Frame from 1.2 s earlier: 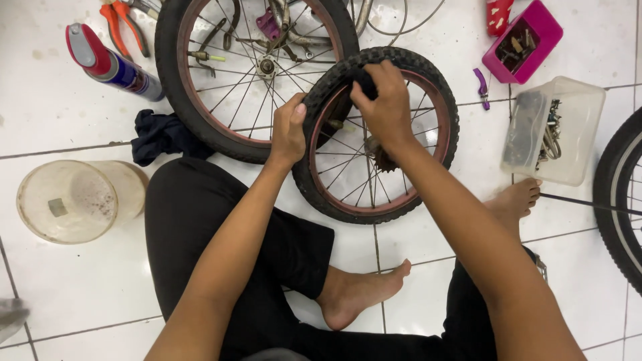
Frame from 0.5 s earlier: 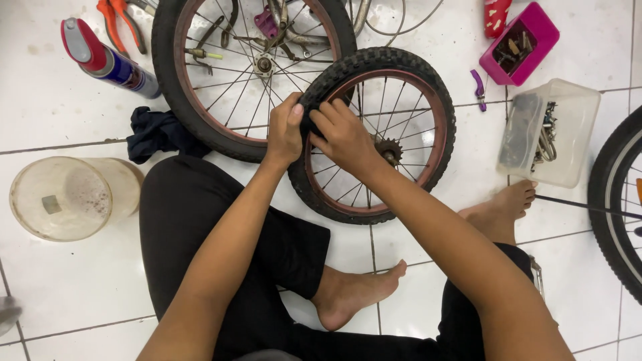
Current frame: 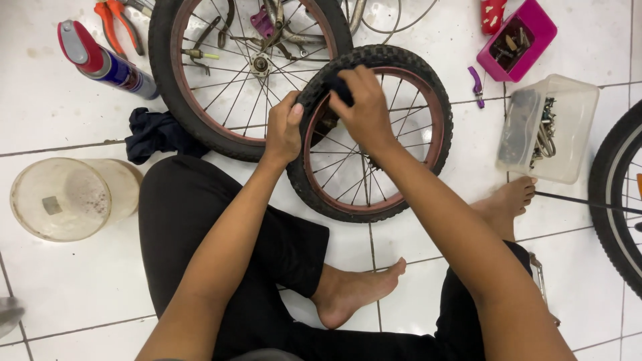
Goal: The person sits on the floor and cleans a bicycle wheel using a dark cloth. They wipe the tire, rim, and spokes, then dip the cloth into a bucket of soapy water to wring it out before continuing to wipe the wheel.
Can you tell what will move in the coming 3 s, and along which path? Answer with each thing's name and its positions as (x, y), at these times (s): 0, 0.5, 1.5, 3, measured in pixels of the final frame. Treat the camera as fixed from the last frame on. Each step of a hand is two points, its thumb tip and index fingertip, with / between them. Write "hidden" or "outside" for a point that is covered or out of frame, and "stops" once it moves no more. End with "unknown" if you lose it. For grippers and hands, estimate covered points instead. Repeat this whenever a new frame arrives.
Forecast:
small dark wiping cloth: (341, 88) (334, 95) (328, 99) (313, 127)
left hand: (299, 103)/(311, 107) (300, 105)/(310, 109) (296, 101)/(312, 104) (287, 96)/(309, 105)
right hand: (332, 91)/(337, 77) (330, 96)/(334, 81) (328, 105)/(327, 91) (316, 130)/(309, 123)

